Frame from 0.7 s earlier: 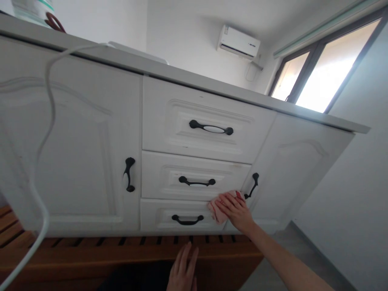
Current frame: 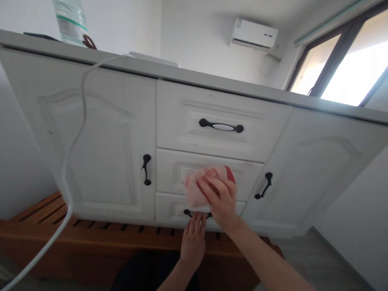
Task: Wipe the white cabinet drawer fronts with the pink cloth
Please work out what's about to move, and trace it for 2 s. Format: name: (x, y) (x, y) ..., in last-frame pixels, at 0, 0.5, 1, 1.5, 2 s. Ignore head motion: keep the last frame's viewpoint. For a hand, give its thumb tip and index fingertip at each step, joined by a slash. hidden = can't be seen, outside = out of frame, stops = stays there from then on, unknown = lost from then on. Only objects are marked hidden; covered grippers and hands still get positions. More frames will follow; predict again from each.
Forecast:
pink cloth: (205, 187) (196, 177) (229, 191) (190, 194) (197, 206)
right hand: (205, 191)/(198, 181) (205, 177)/(198, 169) (235, 195)/(231, 187) (191, 198)/(189, 187) (200, 209)/(196, 200)

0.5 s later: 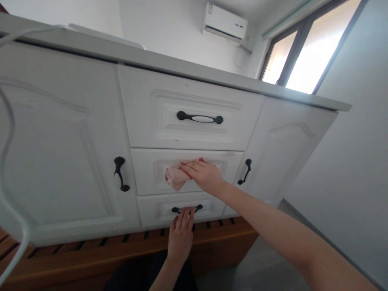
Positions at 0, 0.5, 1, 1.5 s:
pink cloth: (181, 175) (215, 182) (176, 192) (185, 202)
right hand: (190, 172)/(182, 166) (220, 185)/(216, 178) (177, 196)/(175, 185) (188, 204)/(183, 197)

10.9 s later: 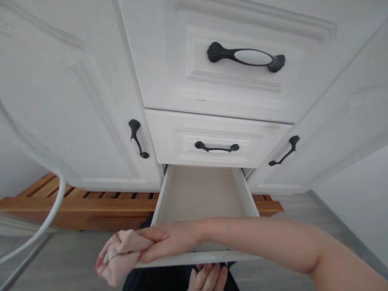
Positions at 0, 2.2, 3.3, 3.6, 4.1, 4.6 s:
pink cloth: (121, 255) (166, 179) (224, 175) (174, 174) (200, 183) (243, 189)
right hand: (140, 269)/(129, 271) (170, 191)/(154, 180) (224, 181)/(217, 171) (172, 183)/(164, 170) (200, 186)/(188, 179) (244, 191)/(233, 181)

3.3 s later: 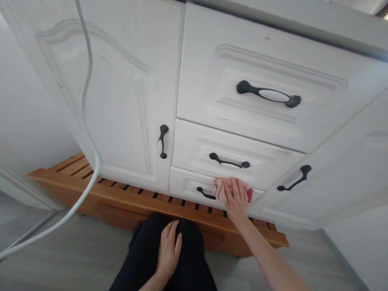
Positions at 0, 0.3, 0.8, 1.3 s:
pink cloth: (230, 190) (184, 179) (206, 193) (248, 209)
right hand: (229, 196)/(224, 184) (180, 186)/(177, 173) (205, 196)/(196, 186) (248, 211)/(239, 199)

